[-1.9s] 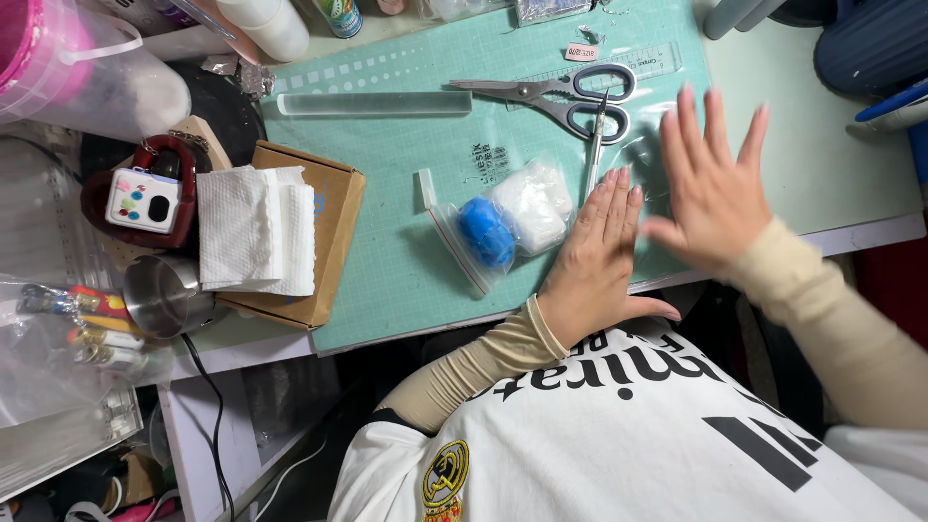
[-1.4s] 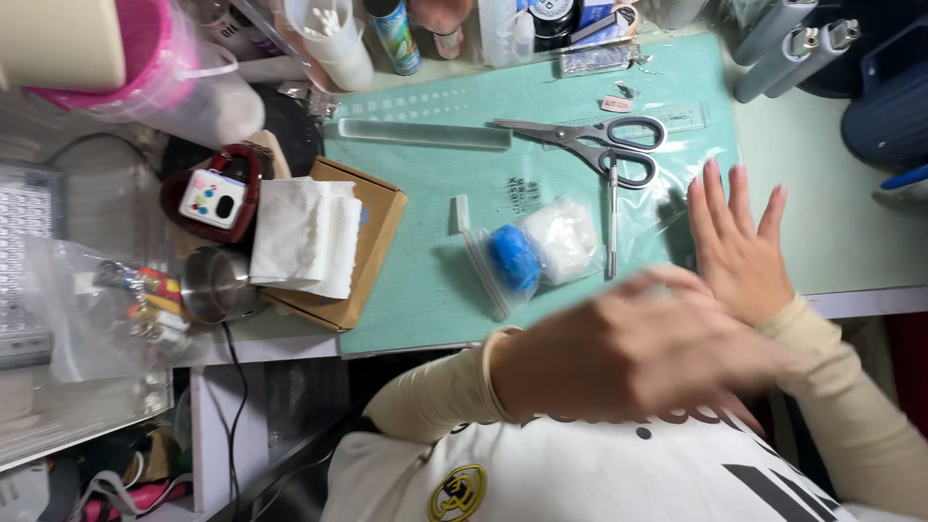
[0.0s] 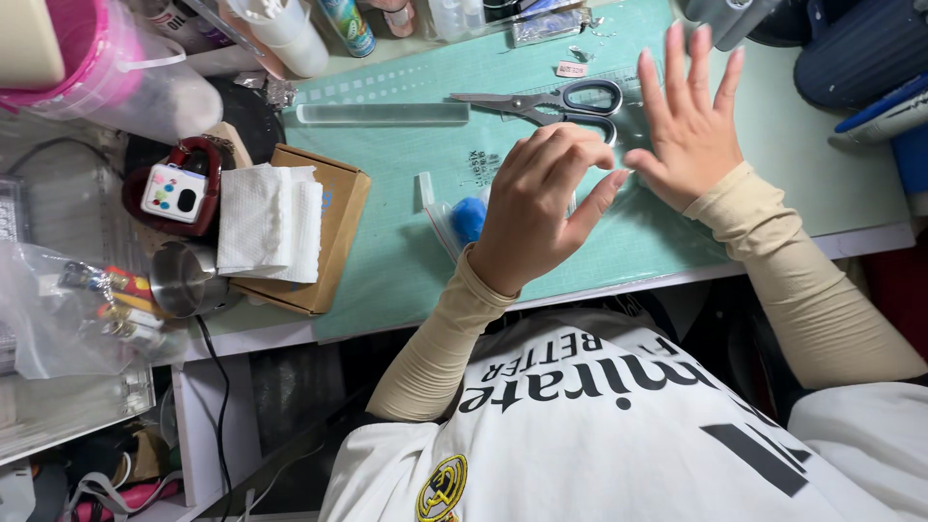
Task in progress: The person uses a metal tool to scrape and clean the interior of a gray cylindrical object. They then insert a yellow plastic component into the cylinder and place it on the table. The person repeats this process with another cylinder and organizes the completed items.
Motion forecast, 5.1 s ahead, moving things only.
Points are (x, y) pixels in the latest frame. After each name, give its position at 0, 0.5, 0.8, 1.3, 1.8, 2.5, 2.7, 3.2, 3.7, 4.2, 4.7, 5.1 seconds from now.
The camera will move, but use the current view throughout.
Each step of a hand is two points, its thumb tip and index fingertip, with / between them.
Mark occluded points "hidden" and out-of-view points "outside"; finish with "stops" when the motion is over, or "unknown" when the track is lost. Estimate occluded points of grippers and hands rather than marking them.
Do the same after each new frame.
gray clay lump: hidden (643, 193) (622, 191) (622, 247) (627, 267) (564, 163) (559, 149) (511, 190) (468, 226) (429, 259) (312, 229) (319, 271)
folded white paper towels: (270, 222) (270, 222) (270, 222) (270, 222) (270, 222) (282, 196) (359, 188) (405, 261) stops
brown cardboard box: (307, 231) (307, 231) (307, 231) (307, 231) (307, 231) (307, 231) (307, 231) (307, 231) (286, 228) (277, 226) (237, 254) (238, 252)
left hand: (618, 179)/(601, 164) (616, 197)/(611, 161) (615, 212)/(627, 167) (606, 256)/(619, 232) (604, 285)/(607, 246) (350, 217)/(286, 192) (396, 221)/(363, 188) (350, 266)/(336, 223) (336, 257)/(320, 211) (307, 254)/(292, 233) (187, 238)/(183, 213) (191, 242)/(186, 215)
right hand: (633, 159)/(660, 62) (653, 212)/(657, 174) (626, 209)/(637, 178) (664, 250)/(607, 221) (633, 308)/(573, 246) (574, 152)/(558, 166) (566, 137)/(555, 159) (437, 260)/(409, 251) (439, 312)/(395, 302) (411, 286)/(378, 260) (306, 256)/(280, 245) (304, 270)/(293, 263)

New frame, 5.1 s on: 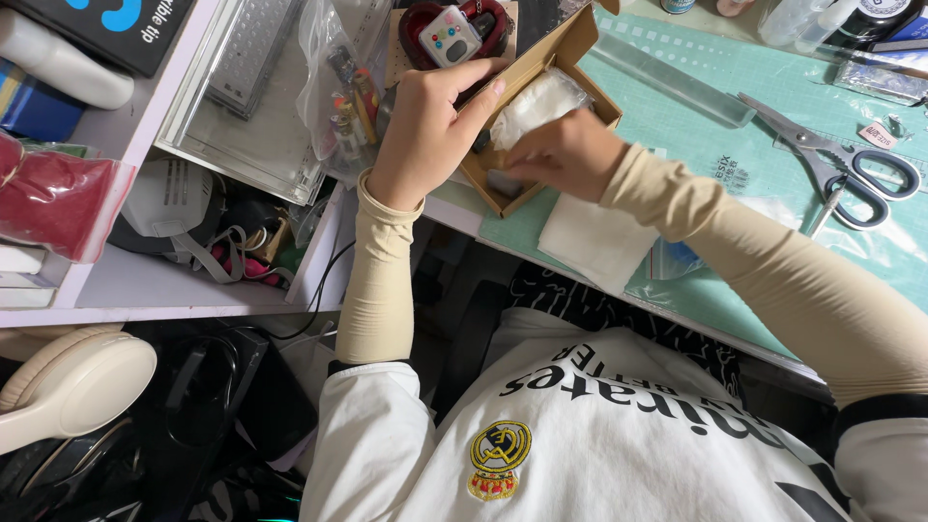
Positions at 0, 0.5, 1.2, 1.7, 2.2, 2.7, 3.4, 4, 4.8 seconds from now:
brown cardboard box: (534, 119) (549, 117) (564, 129) (555, 129) (567, 113) (555, 97) (567, 74) (561, 83) (579, 132)
zip bag of blue and white clay: (684, 249) (684, 249) (684, 249) (684, 249) (684, 249) (684, 249) (684, 249) (684, 249) (740, 252)
left hand: (499, 84)/(506, 59) (516, 90)/(517, 67) (561, 219)/(561, 141) (530, 223)/(536, 153) (535, 206)/(529, 129) (506, 167)/(475, 138) (508, 163)/(479, 141) (501, 161)/(471, 133) (540, 228)/(541, 201)
right hand: (518, 172)/(513, 160) (556, 154)/(551, 130) (677, 184)/(664, 155) (628, 141)/(616, 82) (644, 62)/(648, 48) (630, 59)/(625, 24) (521, 153)/(489, 148) (527, 180)/(482, 143) (712, 313)/(728, 188)

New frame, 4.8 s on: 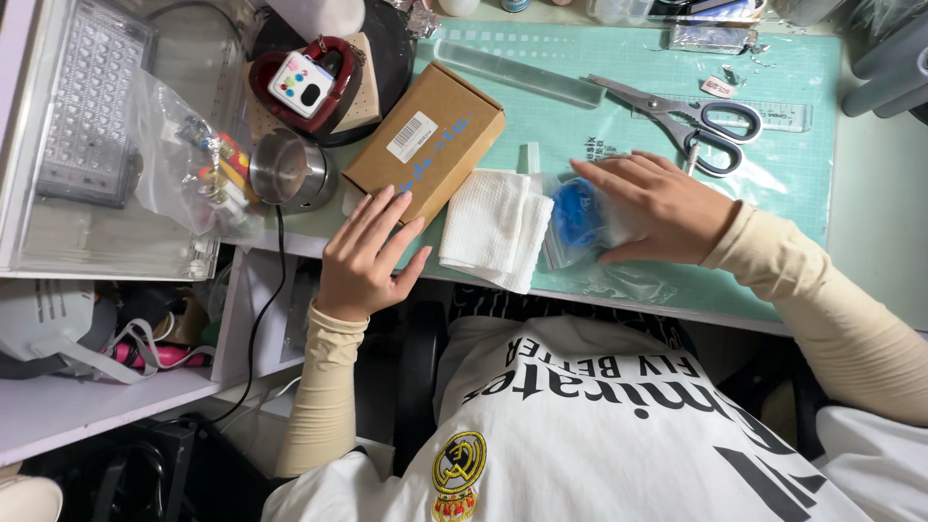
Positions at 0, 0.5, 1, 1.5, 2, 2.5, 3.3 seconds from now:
zip bag of blue and white clay: (597, 215) (776, 176) (751, 195) (394, 265) (353, 278) (626, 226) (714, 222)
silver craft knife: (689, 167) (689, 167) (689, 167) (650, 165) (617, 128) (550, 89) (548, 80)
left hand: (426, 244)/(416, 219) (602, 309)/(587, 227) (615, 180)/(588, 156) (291, 229)/(290, 189) (247, 259)/(254, 221) (528, 199)/(507, 143) (744, 265)/(738, 249)
right hand: (606, 271)/(575, 158) (816, 195)/(687, 139) (692, 240)/(689, 200) (656, 231)/(645, 209) (660, 161)/(635, 141) (595, 110)/(593, 96) (723, 264)/(773, 190)

